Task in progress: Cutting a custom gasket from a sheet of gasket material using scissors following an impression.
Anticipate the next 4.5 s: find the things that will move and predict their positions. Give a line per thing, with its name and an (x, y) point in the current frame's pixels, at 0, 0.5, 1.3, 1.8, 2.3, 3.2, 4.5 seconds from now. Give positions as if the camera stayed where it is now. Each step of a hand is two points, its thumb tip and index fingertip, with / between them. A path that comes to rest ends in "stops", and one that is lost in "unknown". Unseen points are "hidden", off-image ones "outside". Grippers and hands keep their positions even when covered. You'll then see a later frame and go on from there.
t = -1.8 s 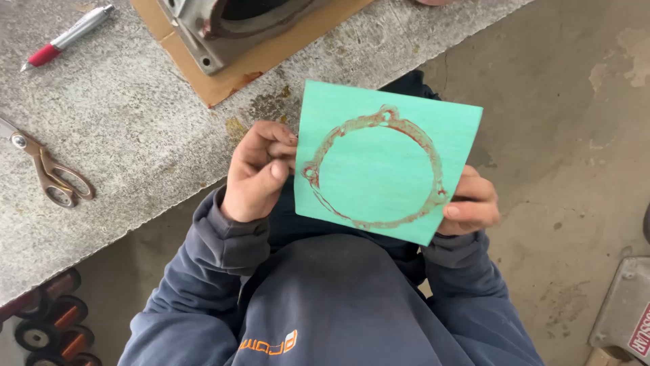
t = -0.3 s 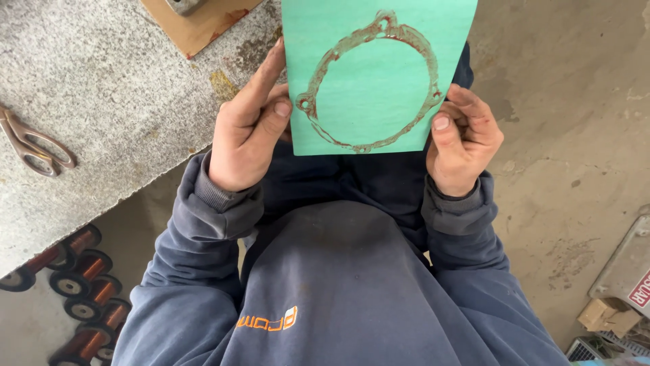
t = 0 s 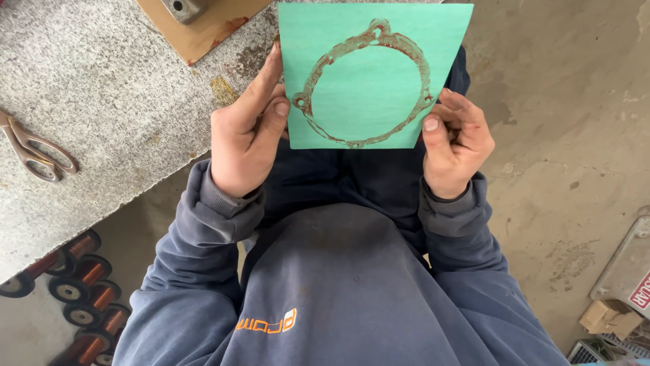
green gasket sheet with ring imprint: (368, 81) (364, 91) (363, 97) (316, 124) (255, 170) (132, 194) (201, 138)
left hand: (282, 100)/(274, 45) (284, 110)/(276, 53) (284, 138)/(270, 66) (263, 196)/(210, 124) (265, 246)/(193, 193) (117, 246)/(109, 215) (256, 207)/(219, 171)
right hand: (430, 119)/(448, 95) (434, 123)/(439, 99) (441, 118)/(434, 105) (408, 116)/(393, 119) (331, 129)/(323, 132) (158, 148)/(166, 143) (261, 101)/(258, 86)

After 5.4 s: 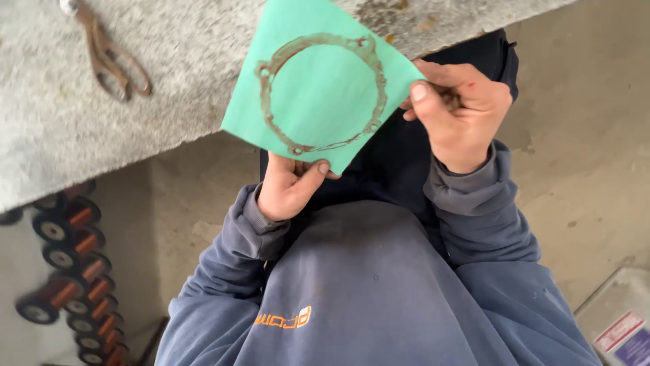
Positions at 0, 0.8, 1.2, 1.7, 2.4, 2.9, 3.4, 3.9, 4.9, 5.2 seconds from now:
green gasket sheet with ring imprint: (318, 89) (332, 109) (323, 67) (333, 63) (315, 98) (316, 116) (318, 111) (311, 111) (171, 130) (177, 128)
left hand: (322, 164)/(303, 114) (278, 165)/(269, 115) (283, 146)/(279, 114) (292, 140)/(292, 115) (291, 179)/(306, 152) (326, 190)/(335, 171) (335, 186)/(344, 171) (325, 182)/(334, 171) (232, 190)/(232, 170) (236, 185)/(238, 167)
right hand: (420, 84)/(419, 66) (435, 75)/(427, 65) (425, 114)/(415, 104) (385, 125)/(387, 128) (395, 121)/(392, 109) (416, 104)/(401, 88) (395, 108)/(410, 80) (419, 110)/(410, 74) (480, 114)/(481, 102) (435, 154)/(447, 117)

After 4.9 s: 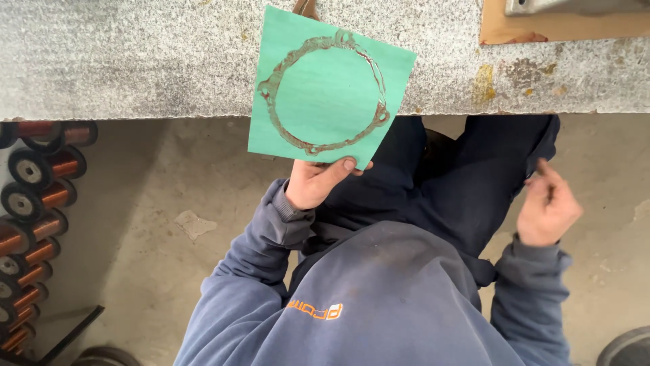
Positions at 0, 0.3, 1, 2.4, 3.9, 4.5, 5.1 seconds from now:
green gasket sheet with ring imprint: (324, 90) (330, 91) (332, 90) (304, 93) (363, 91) stops
bronze-handled scissors: (306, 5) (306, 5) (306, 5) (411, 74) (401, 168) (400, 167) (396, 167)
left hand: (349, 162)/(357, 145) (354, 159)/(364, 144) (358, 162)/(367, 146) (317, 177)/(325, 141) (375, 169)/(389, 159) (375, 166)/(388, 159) (370, 164)/(384, 154)
right hand: (542, 177)/(539, 170) (500, 196)/(509, 172) (415, 153)/(421, 140) (420, 117)/(437, 107) (410, 218)/(383, 173) (401, 213)/(388, 180) (395, 213)/(388, 185)

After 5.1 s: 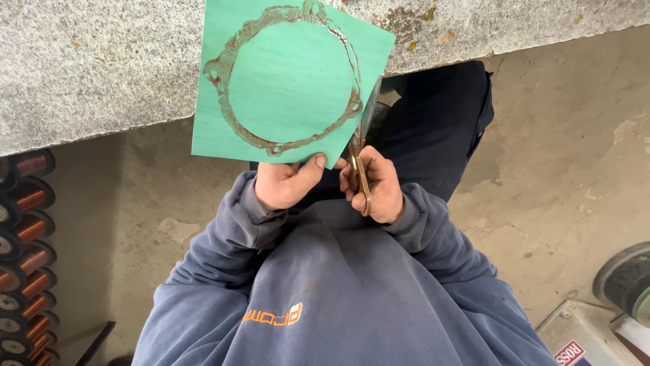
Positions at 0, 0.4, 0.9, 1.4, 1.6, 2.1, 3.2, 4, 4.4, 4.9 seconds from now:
green gasket sheet with ring imprint: (286, 77) (289, 77) (291, 75) (289, 71) (287, 68) (285, 63) (288, 70) (295, 76) (291, 80) (287, 85)
bronze-handled scissors: (355, 149) (355, 151) (355, 150) (353, 149) (352, 148) (354, 154) (357, 166) (359, 158) stops
left hand: (319, 158)/(331, 144) (320, 158)/(333, 149) (320, 158)/(332, 147) (315, 158)/(326, 139) (313, 158)/(322, 135) (301, 157)/(312, 138) (286, 165)/(296, 127) (312, 169)/(323, 142) (313, 170)/(324, 148) (317, 174)/(333, 162)
right hand: (357, 204)/(350, 171) (356, 203)/(349, 172) (357, 202)/(349, 171) (355, 203)/(349, 174) (355, 203)/(350, 175) (358, 206)/(354, 182) (370, 216)/(361, 188) (384, 207)/(352, 178) (387, 204)/(356, 182) (390, 202)/(345, 169)

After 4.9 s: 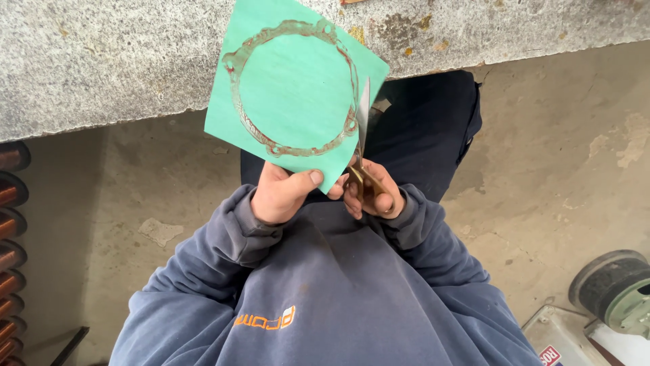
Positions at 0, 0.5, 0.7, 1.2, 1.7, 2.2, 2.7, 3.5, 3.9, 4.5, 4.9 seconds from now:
green gasket sheet with ring imprint: (291, 83) (288, 90) (283, 89) (288, 90) (292, 92) (288, 97) (289, 97) (285, 92) (282, 87) (281, 88) (296, 101)
left hand: (318, 173)/(334, 162) (321, 172)/(334, 164) (318, 171)/(333, 157) (323, 171)/(339, 165) (326, 171)/(343, 165) (327, 173)/(346, 173) (324, 174)/(338, 158) (312, 168)/(327, 152) (304, 165)/(319, 148) (300, 165)/(311, 154) (307, 174)/(317, 168)
right hand: (387, 204)/(343, 170) (391, 199)/(346, 169) (385, 197)/(344, 169) (380, 199)/(339, 161) (372, 201)/(348, 176) (362, 202)/(352, 179) (361, 204)/(350, 182) (358, 202)/(354, 187) (356, 201)/(354, 185) (353, 202)/(352, 188) (360, 202)/(355, 182)

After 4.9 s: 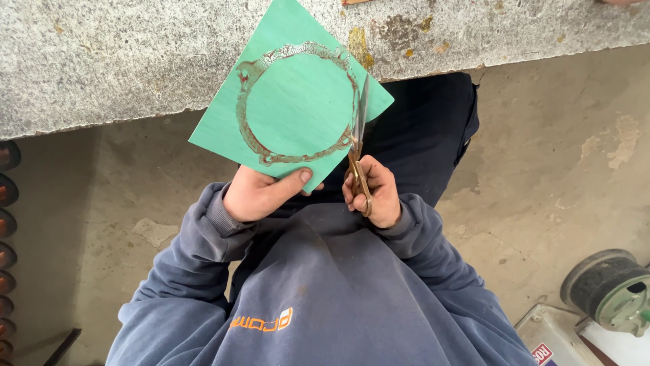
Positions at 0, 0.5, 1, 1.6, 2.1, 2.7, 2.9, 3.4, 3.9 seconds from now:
green gasket sheet with ring imprint: (295, 99) (292, 98) (286, 98) (279, 92) (300, 107) (297, 104) (295, 106) (290, 106) (286, 107)
left hand: (305, 173)/(315, 166) (303, 176)/(313, 166) (290, 175)/(301, 164) (276, 171)/(285, 144) (293, 182)/(306, 165) (287, 181)/(300, 161) (285, 182)/(299, 158) (276, 181)/(289, 149) (270, 181)/(284, 149)

